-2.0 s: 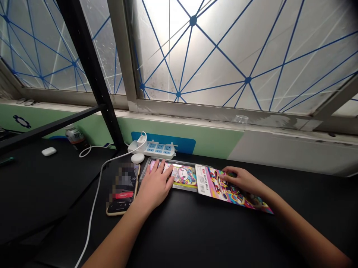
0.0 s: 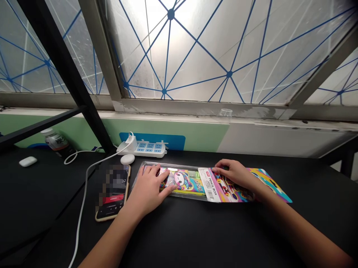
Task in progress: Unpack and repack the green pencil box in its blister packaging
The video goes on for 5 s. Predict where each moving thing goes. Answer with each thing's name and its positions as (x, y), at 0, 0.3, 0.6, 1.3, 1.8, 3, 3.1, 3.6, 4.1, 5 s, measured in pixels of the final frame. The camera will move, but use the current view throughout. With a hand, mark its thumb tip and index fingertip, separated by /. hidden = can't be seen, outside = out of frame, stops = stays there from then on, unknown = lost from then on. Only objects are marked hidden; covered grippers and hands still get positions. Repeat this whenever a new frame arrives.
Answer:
colorful printed backing card: (244, 185) (248, 185) (233, 190) (210, 188) (192, 186) (181, 194) (183, 200) (186, 200) (187, 166) (185, 186)
clear plastic blister tray: (176, 181) (176, 181) (179, 183) (160, 186) hidden (180, 183) (182, 186) (185, 184) (187, 183) hidden
green cartoon pencil box: (176, 181) (176, 181) (179, 182) (161, 184) hidden (181, 185) (182, 187) (185, 184) (187, 184) hidden
left hand: (174, 185)/(170, 172) (173, 185)/(171, 172) (183, 188)/(178, 173) (144, 161)/(154, 156) (149, 162)/(153, 158) (162, 172)/(161, 179) (169, 183)/(167, 181) (171, 197)/(176, 173) (183, 194)/(178, 162) (186, 207)/(184, 178)
right hand: (213, 168)/(215, 172) (214, 167)/(216, 171) (203, 170)/(202, 168) (184, 183)/(184, 169) (192, 177)/(193, 169) (212, 191)/(213, 196) (214, 195)/(212, 198) (200, 198)/(202, 194) (201, 199)/(204, 165) (193, 204)/(189, 180)

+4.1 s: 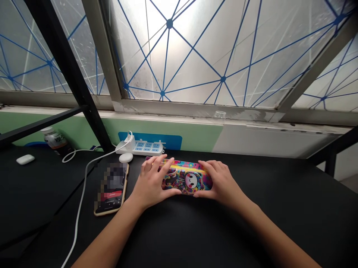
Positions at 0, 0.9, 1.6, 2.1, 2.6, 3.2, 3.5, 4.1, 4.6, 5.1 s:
colorful printed backing card: (182, 164) (181, 183) (196, 186) (206, 189) (216, 184) (217, 182) (220, 184) (235, 186) (210, 233) (177, 212)
clear plastic blister tray: (182, 179) hidden hidden (156, 174) (172, 178) (166, 173) (169, 180) (169, 180) (179, 175) (183, 176)
green cartoon pencil box: (182, 180) hidden hidden hidden (171, 179) (166, 173) (169, 179) (167, 179) (175, 175) (178, 175)
left hand: (178, 189)/(174, 160) (181, 202)/(179, 175) (181, 203)/(171, 167) (175, 188)/(168, 165) (172, 185)/(168, 167) (187, 173)/(182, 163) (179, 185)/(175, 168) (179, 186)/(175, 166) (179, 173)/(179, 166) (175, 170)/(176, 172)
right hand: (195, 194)/(198, 163) (188, 199)/(184, 177) (204, 195)/(199, 182) (195, 208)/(186, 181) (186, 204)/(186, 173) (186, 196)/(185, 171) (197, 199)/(190, 174) (224, 191)/(205, 178) (185, 250)/(168, 231) (168, 207)/(164, 204)

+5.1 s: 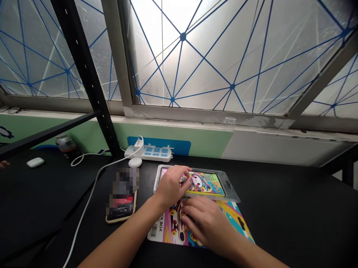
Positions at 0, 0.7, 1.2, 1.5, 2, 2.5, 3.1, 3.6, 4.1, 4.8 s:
colorful printed backing card: (200, 222) (200, 230) stops
green cartoon pencil box: (192, 182) (191, 182) (190, 181) (200, 221) (204, 228) (212, 233) (211, 226) (205, 220) stops
left hand: (189, 176)/(191, 179) (180, 183)/(180, 170) (171, 183)/(175, 173) (167, 222)/(179, 215) (170, 255)/(174, 213) (168, 247)/(171, 203) (170, 242)/(168, 209) (169, 229)/(169, 201) (166, 229)/(168, 200) (165, 229)/(163, 198)
right hand: (184, 217)/(179, 213) (201, 185)/(202, 175) (209, 185)/(209, 182) (245, 238)/(228, 225) (235, 246)/(228, 214) (240, 202)/(234, 201) (247, 255)/(240, 218) (232, 217)/(233, 205) (196, 205)/(192, 203) (197, 205)/(196, 201)

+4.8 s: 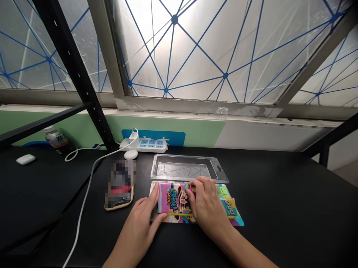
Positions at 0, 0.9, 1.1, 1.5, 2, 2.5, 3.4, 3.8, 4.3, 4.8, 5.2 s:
colorful printed backing card: (195, 205) (195, 205) (195, 205) (195, 205) (195, 205) (195, 205) (201, 210) (204, 214) (224, 195) (235, 179) (244, 186)
clear plastic blister tray: (189, 168) (189, 168) (189, 168) (189, 168) (189, 168) (189, 168) (189, 168) (186, 163) (179, 167) (181, 175) (180, 176)
green cartoon pencil box: (196, 201) (197, 207) (198, 207) (196, 202) (198, 205) (194, 166) (188, 166) (183, 162) (179, 167) (180, 174) (179, 174)
left hand: (161, 211)/(159, 184) (162, 212)/(162, 192) (159, 208)/(161, 191) (156, 206)/(159, 190) (165, 219)/(163, 197) (171, 173)/(166, 157) (190, 170)/(182, 160) (184, 164)/(177, 154) (180, 168)/(174, 161) (178, 175)/(174, 163) (178, 175)/(177, 163)
right hand: (190, 189)/(190, 185) (237, 236)/(229, 197) (237, 225)/(233, 196) (241, 216)/(230, 198) (234, 223)/(228, 204) (223, 180)/(220, 174) (199, 240)/(188, 196) (199, 203)/(200, 194) (216, 176)/(223, 176) (227, 164)/(226, 166) (220, 169)/(220, 173)

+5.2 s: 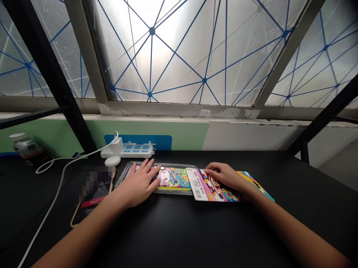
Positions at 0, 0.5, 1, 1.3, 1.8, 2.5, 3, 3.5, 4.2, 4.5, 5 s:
colorful printed backing card: (229, 185) (232, 181) (234, 182) (224, 187) (218, 188) (175, 186) (183, 186) (175, 179) (171, 198) (176, 197) (173, 160)
clear plastic blister tray: (163, 179) (161, 180) (164, 178) (167, 183) (162, 185) hidden hidden (172, 167) (169, 182) (173, 182) (169, 179)
green cartoon pencil box: (162, 178) (162, 178) (161, 178) (166, 183) (165, 184) hidden hidden (176, 166) (172, 182) (176, 181) (174, 177)
left hand: (160, 179)/(161, 166) (160, 179)/(162, 166) (160, 178)/(162, 166) (172, 184)/(171, 171) (154, 158)/(157, 159) (137, 150)/(152, 156) (166, 180)/(162, 163) (161, 173)/(157, 170) (167, 193)/(166, 167) (166, 194)/(167, 168) (171, 193)/(169, 159)
right hand: (205, 169)/(206, 174) (210, 166)/(211, 169) (212, 165)/(214, 167) (203, 168)/(204, 172) (203, 180)/(202, 171) (152, 182)/(155, 166) (187, 173)/(190, 171) (186, 173)/(193, 172) (181, 194)/(183, 189) (194, 199)/(185, 164) (189, 190)/(186, 158)

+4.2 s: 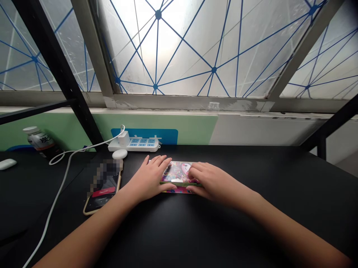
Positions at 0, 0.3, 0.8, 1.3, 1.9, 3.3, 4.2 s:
colorful printed backing card: (180, 191) (185, 190) (182, 153) (179, 166) (183, 174) (192, 173) (254, 180)
clear plastic blister tray: (180, 174) (184, 174) (182, 169) (181, 175) hidden (150, 162) (172, 171)
green cartoon pencil box: (180, 175) (184, 174) (182, 170) (181, 175) hidden hidden (171, 171)
left hand: (175, 186)/(173, 161) (173, 187)/(174, 161) (179, 187)/(177, 153) (169, 180)/(170, 171) (182, 193)/(175, 163) (180, 186)/(170, 158) (177, 177)/(171, 159)
right hand: (189, 188)/(191, 183) (202, 192)/(193, 158) (197, 184)/(194, 152) (195, 180)/(190, 174) (180, 202)/(173, 171) (196, 193)/(187, 172) (237, 181)/(217, 169)

